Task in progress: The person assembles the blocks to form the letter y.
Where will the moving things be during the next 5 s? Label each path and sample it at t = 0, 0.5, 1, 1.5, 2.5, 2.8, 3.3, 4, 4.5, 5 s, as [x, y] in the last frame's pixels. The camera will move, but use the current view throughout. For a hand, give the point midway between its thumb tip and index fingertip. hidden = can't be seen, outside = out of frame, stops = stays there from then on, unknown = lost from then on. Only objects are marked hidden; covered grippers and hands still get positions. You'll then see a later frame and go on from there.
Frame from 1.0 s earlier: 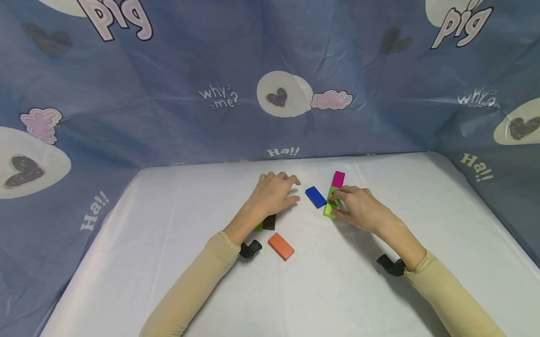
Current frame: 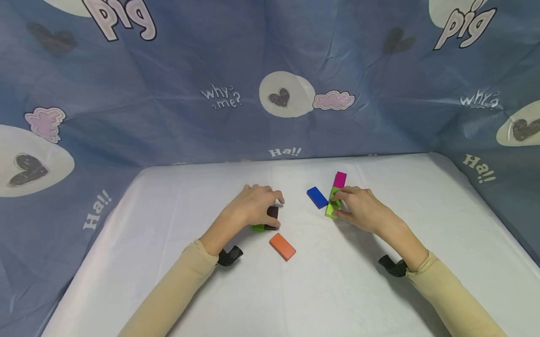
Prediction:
dark brown block: [272, 218] [272, 218] [273, 216] [280, 209] [289, 191] [289, 191] [291, 190] [299, 185] [304, 184] [306, 182]
left hand: [277, 214] [274, 219] [273, 221] [280, 210] [290, 190] [287, 192] [285, 191] [294, 185] [297, 184] [299, 182]

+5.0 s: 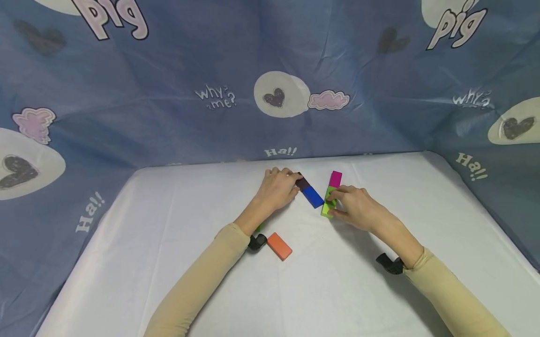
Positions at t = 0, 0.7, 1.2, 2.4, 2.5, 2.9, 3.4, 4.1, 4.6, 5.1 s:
left hand: [295, 181] [291, 183] [282, 187] [266, 195] [265, 198] [263, 214] [259, 227] [256, 228] [256, 229] [260, 221]
right hand: [324, 209] [324, 208] [323, 208] [324, 209] [323, 210] [311, 218] [287, 247] [281, 257] [281, 261] [279, 256]

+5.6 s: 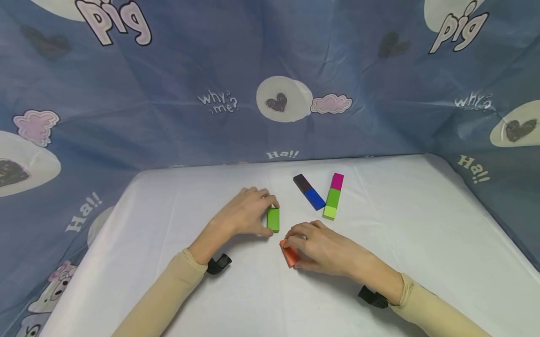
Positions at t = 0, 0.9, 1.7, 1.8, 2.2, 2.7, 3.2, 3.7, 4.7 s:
green block: [273, 220] [279, 223] [289, 218] [290, 219] [303, 239] [311, 252] [316, 255] [321, 255] [323, 253]
orange block: [290, 254] [325, 237] [328, 229] stops
left hand: [269, 221] [275, 224] [285, 220] [287, 221] [300, 240] [308, 254] [313, 256] [318, 257] [318, 255]
right hand: [285, 257] [318, 241] [320, 232] [321, 232] [321, 233] [322, 234] [321, 232] [327, 225] [327, 226]

